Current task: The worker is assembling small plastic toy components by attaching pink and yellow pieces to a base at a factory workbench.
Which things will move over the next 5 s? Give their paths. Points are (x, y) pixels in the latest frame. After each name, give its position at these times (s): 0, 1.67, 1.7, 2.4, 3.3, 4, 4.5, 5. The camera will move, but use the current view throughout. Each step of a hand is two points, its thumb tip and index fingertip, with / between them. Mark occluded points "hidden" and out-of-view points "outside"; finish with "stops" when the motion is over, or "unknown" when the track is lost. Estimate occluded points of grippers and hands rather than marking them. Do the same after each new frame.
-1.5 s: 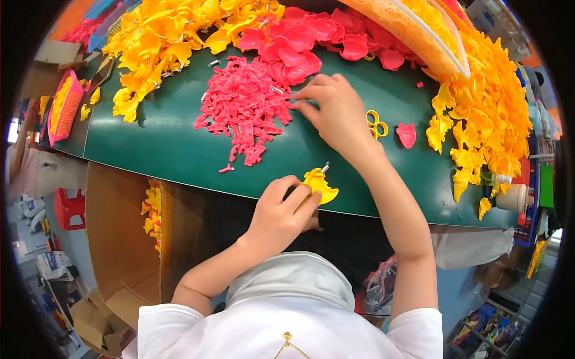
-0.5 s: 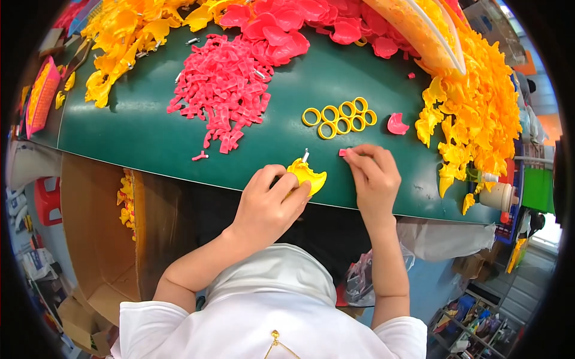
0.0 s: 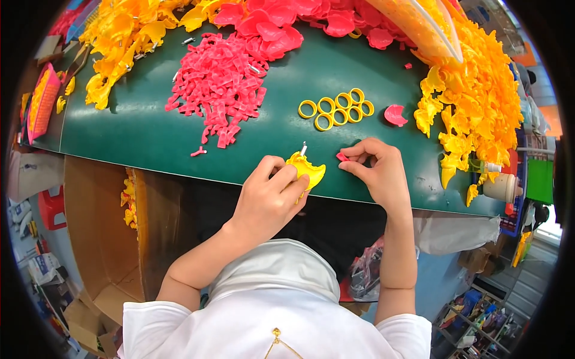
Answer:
yellow toy body half with spring: (305, 171) (300, 169) (299, 167) (305, 174) (299, 173) (305, 179) (337, 195) (329, 179)
small pink ridged insert: (342, 157) (311, 165) (310, 165) (311, 192) (311, 193) (317, 192) (354, 187) (336, 161)
pink curved shell piece: (394, 115) (394, 115) (394, 115) (343, 158) (312, 163) (317, 164) (333, 182) (324, 186)
yellow toy cover half: (425, 116) (425, 116) (425, 116) (425, 116) (425, 116) (425, 116) (425, 116) (376, 153)
left hand: (298, 193)/(306, 182) (291, 195)/(300, 179) (287, 195)/(295, 179) (291, 193)/(303, 180) (294, 190)/(306, 178) (310, 192)/(311, 171) (320, 168)/(351, 176) (309, 164)/(333, 153)
right hand: (344, 165)/(345, 153) (352, 158)/(345, 140) (370, 144)/(366, 126) (341, 162)/(340, 151) (319, 167)/(322, 161) (323, 173)/(322, 156) (419, 135)/(424, 122) (359, 153)/(366, 130)

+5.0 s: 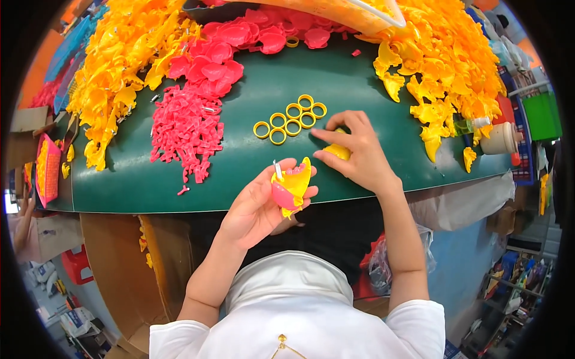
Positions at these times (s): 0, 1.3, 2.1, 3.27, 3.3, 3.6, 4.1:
yellow toy body half with spring: (294, 187) (279, 186) (280, 197) (277, 130) (276, 131) (214, 215) hidden
small pink ridged insert: (296, 169) (286, 184) (278, 194) (272, 118) (271, 119) (210, 209) hidden
yellow toy cover half: (338, 149) (276, 192) (276, 187) (273, 119) (272, 119) (205, 208) hidden
left hand: (266, 179)/(295, 161) (300, 205)/(268, 163) (284, 203)/(274, 184) (248, 166)/(245, 149) (245, 165)/(240, 146) (171, 196)/(210, 193) (140, 238)/(138, 246)
right hand: (324, 154)/(322, 130) (292, 196)/(283, 175) (289, 205)/(284, 189) (275, 147)/(282, 111) (275, 148)/(282, 112) (227, 238)/(211, 206) (218, 122)/(216, 112)

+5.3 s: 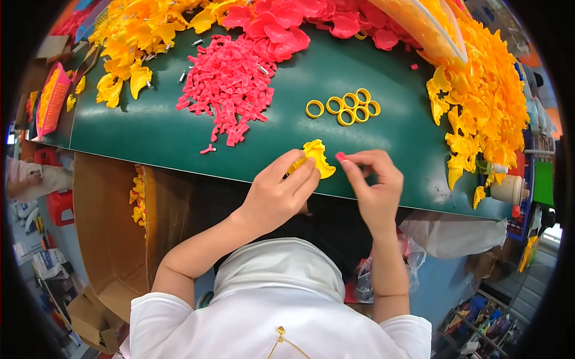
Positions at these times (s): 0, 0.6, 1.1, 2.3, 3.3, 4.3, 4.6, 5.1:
yellow toy body half with spring: (316, 159) (313, 155) (315, 156) (300, 173) (293, 172) (295, 170) stops
small pink ridged insert: (341, 156) (325, 159) (326, 155) (312, 185) (303, 185) (308, 190) stops
left hand: (302, 184)/(315, 170) (304, 182)/(316, 168) (308, 184)/(318, 168) (306, 199)/(300, 183) (292, 192)/(295, 181) (292, 186)/(303, 174) (291, 190)/(302, 176) (297, 199)/(302, 177)
right hand: (347, 163)/(349, 159) (327, 166)/(330, 162) (332, 173)/(330, 162) (326, 172)/(324, 165) (309, 44)/(313, 34) (314, 161)/(312, 152) stops

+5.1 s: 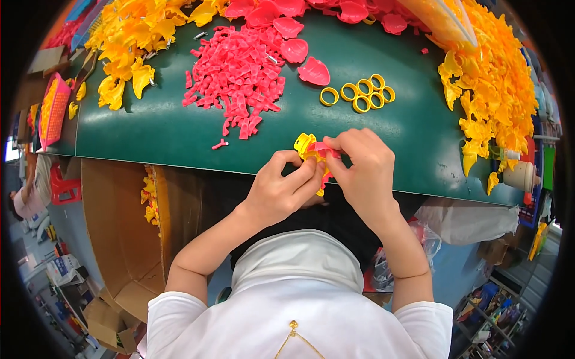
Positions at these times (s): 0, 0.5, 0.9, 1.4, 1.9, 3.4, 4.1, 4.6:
yellow toy body half with spring: (313, 157) (311, 161) (342, 185) (366, 180) (361, 164) (289, 180) (133, 117) (269, 145)
small pink ridged insert: (326, 178) (322, 180) (356, 195) (380, 168) (363, 145) (280, 161) hidden hidden
pink curved shell piece: (323, 149) (322, 152) (344, 165) (349, 173) (344, 168) (276, 202) (122, 122) (248, 162)
yellow toy cover half: (452, 93) (452, 93) (452, 93) (449, 97) (418, 133) (321, 141) (190, 91) (190, 91)
yellow toy cover half: hidden hidden hidden hidden hidden hidden (467, 126) (402, 128)
left hand: (315, 189)/(319, 166) (302, 179)/(321, 164) (303, 202)/(295, 159) (345, 156)/(369, 155) (338, 149)/(360, 136) (254, 197)/(282, 136) (110, 127)/(124, 103) (231, 153)/(261, 108)
right hand: (329, 153)/(331, 144) (338, 164)/(325, 142) (354, 176)/(343, 155) (451, 94)/(454, 83) (433, 151)/(428, 131) (325, 144)/(299, 112) (460, 136)/(467, 123) (429, 146)/(444, 133)

